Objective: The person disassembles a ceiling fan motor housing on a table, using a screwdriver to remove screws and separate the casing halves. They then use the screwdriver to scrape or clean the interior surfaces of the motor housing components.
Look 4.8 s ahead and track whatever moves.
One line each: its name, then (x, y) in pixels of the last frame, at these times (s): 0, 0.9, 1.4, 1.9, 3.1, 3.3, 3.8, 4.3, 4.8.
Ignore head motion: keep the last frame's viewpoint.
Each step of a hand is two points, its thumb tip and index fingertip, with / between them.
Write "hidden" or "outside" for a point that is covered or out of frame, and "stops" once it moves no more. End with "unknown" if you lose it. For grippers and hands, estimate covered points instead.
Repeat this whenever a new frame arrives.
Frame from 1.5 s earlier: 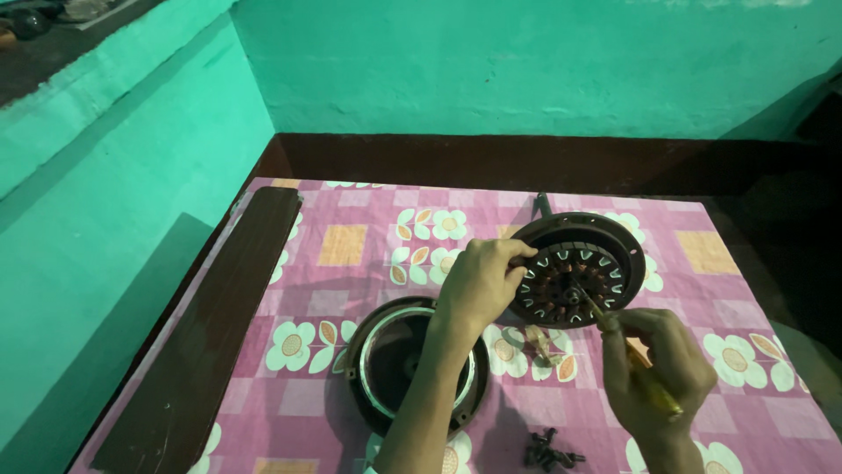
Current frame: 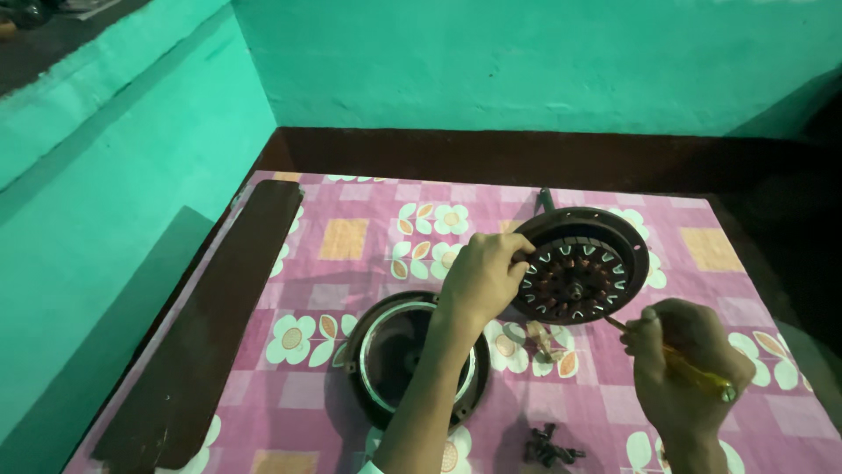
yellow-handled screwdriver: (671, 357) (696, 333) (709, 308) (698, 304) (684, 299) (687, 299) (694, 302) (690, 301) (684, 301)
right hand: (653, 312)/(653, 314) (666, 294)/(665, 302) (651, 305)/(662, 291) (646, 293)/(654, 288) stops

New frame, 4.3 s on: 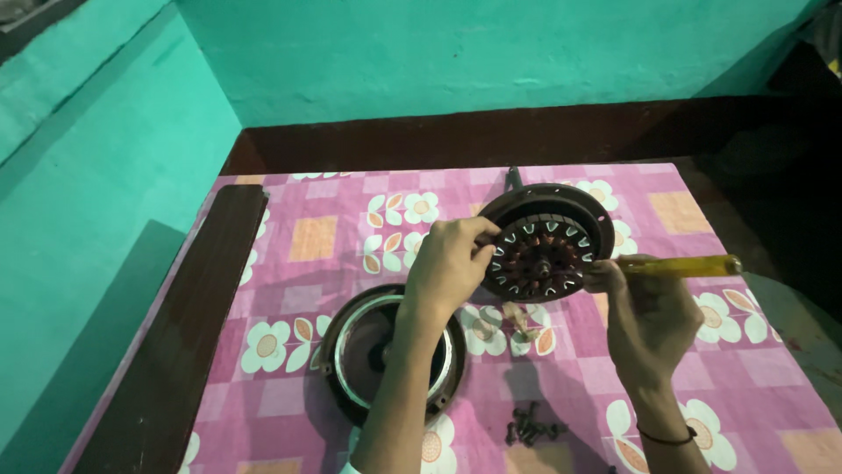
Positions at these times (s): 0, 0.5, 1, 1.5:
yellow-handled screwdriver: (658, 267) (652, 268) (722, 267) (727, 280)
right hand: (607, 263)/(621, 255) (609, 265)/(622, 254) (670, 257)/(676, 256) (679, 263)/(688, 258)

